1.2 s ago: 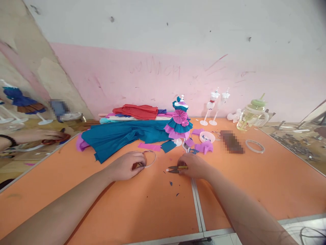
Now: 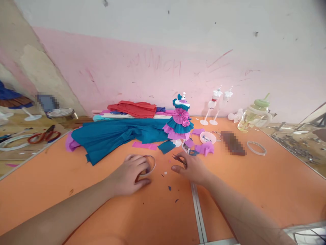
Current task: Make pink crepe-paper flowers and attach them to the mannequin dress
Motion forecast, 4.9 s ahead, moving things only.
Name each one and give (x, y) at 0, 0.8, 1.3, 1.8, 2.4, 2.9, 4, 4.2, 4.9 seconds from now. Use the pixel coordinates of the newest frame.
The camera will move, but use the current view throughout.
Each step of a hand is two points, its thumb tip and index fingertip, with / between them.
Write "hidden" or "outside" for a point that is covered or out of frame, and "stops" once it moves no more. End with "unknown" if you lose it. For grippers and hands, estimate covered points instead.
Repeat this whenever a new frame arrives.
yellow-handled thread snips: (180, 161) (173, 166) (172, 167) (172, 168) (164, 169) (164, 170) (163, 172) (165, 171) (159, 186)
thin white tape roll: (146, 165) (154, 168) (155, 169) (154, 170) (152, 168) (152, 169) (154, 171) (154, 171) (146, 163)
small white piece of tape: hidden hidden hidden hidden hidden hidden (164, 167) (162, 165) (155, 164)
left hand: (150, 176)/(145, 173) (156, 178)/(151, 181) (156, 178)/(152, 181) (155, 175)/(156, 177) (154, 169)/(154, 169) (154, 169)/(154, 170) (156, 173)/(158, 171) (155, 175)/(159, 166) (156, 176)/(154, 181)
right hand: (175, 165)/(176, 159) (165, 174)/(165, 167) (167, 174)/(167, 172) (167, 171)/(169, 173) (165, 169)/(164, 176) (165, 169)/(164, 179) (162, 173)/(159, 175) (163, 173)/(163, 176) (159, 190)/(166, 183)

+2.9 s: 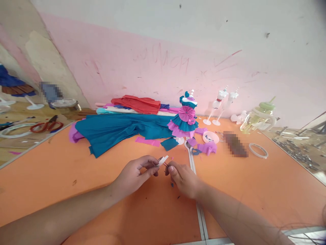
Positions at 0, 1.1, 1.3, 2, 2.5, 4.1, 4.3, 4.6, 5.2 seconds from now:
yellow-handled thread snips: (169, 167) (168, 169) (169, 168) (162, 182) (194, 154) (212, 132) (214, 131) (206, 147) (182, 151)
thin white tape roll: (157, 165) (159, 167) (158, 167) (151, 159) (151, 160) (148, 159) stops
small teal crepe-paper scrap: (196, 152) (196, 152) (196, 152) (196, 152) (196, 152) (196, 152) (196, 152) (196, 152) (172, 153)
small white piece of tape: hidden (168, 164) (166, 161) (159, 161) (153, 160) (146, 133) (145, 132) (145, 133) (153, 145)
left hand: (159, 165)/(158, 166) (160, 169)/(161, 167) (159, 171)/(163, 162) (161, 172)/(158, 177) (153, 161)/(151, 162) (150, 149)/(147, 134) (149, 149)/(146, 134) (150, 150)/(147, 134) (157, 162)/(157, 146)
right hand: (170, 166)/(168, 176) (166, 170)/(162, 172) (167, 169)/(167, 173) (162, 186)/(169, 180) (194, 156)/(193, 157) (211, 132)/(210, 131) (213, 132)/(211, 131) (206, 148)/(203, 144) (171, 157)/(175, 159)

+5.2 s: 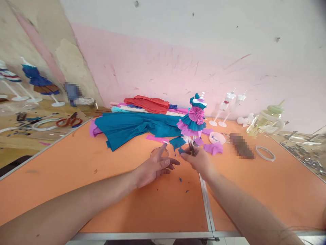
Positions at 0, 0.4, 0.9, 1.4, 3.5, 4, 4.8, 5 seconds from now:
yellow-handled thread snips: (192, 149) (183, 157) (179, 159) (175, 160) (183, 158) (174, 161) (171, 163) (171, 163)
small teal crepe-paper scrap: (182, 151) (173, 158) (164, 150) (163, 149) (172, 155) (164, 151) (165, 153) (165, 153)
small white piece of tape: (165, 142) (164, 140) (152, 132) (149, 130) (164, 141) (154, 135) (157, 136) (157, 137)
left hand: (169, 158)/(167, 144) (172, 157)/(165, 141) (166, 151)/(154, 134) (164, 151)/(151, 132) (170, 158)/(165, 142) (164, 152)/(156, 136) (165, 153)/(158, 138) (165, 154)/(158, 139)
right hand: (182, 153)/(185, 156) (172, 162)/(179, 166) unknown

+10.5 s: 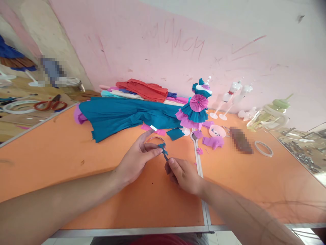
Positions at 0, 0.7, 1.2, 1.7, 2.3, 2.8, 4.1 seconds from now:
yellow-handled thread snips: (167, 159) (168, 156) (168, 155) (167, 158) (177, 159) (177, 166) (173, 168)
small teal crepe-paper scrap: (162, 147) (164, 146) (165, 147) (164, 149) (166, 155) (168, 164) (168, 165)
small white piece of tape: (153, 128) (154, 127) (155, 128) (153, 127) (161, 132) (167, 139) (170, 142)
left hand: (163, 147)/(155, 129) (165, 148)/(153, 129) (165, 148)/(155, 129) (164, 149)/(153, 129) (167, 154)/(161, 135) (169, 163)/(166, 140) (169, 163)/(170, 143)
right hand: (170, 156)/(169, 174) (169, 157)/(171, 171) (169, 155)/(173, 171) (168, 156)/(170, 172) (181, 156)/(182, 168) (178, 160)/(186, 174) (171, 164)/(184, 178)

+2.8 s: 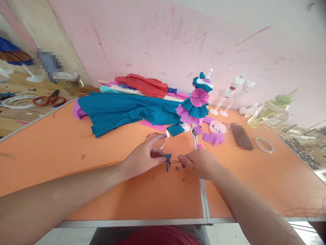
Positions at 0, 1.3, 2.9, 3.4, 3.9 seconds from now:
yellow-handled thread snips: (177, 161) (173, 163) (204, 140) (209, 145) (213, 146)
small teal crepe-paper scrap: (168, 159) (168, 160) (168, 150) (168, 152) (174, 164)
small white piece of tape: (168, 134) (170, 137) (163, 128) (165, 129) (172, 136)
left hand: (169, 158)/(167, 136) (169, 157)/(170, 138) (166, 150)/(162, 129) (167, 151)/(162, 131) (171, 162)/(169, 137)
right hand: (178, 155)/(186, 169) (171, 159)/(184, 173) (203, 144)/(203, 145) (211, 150)/(210, 146) (183, 157)/(179, 146)

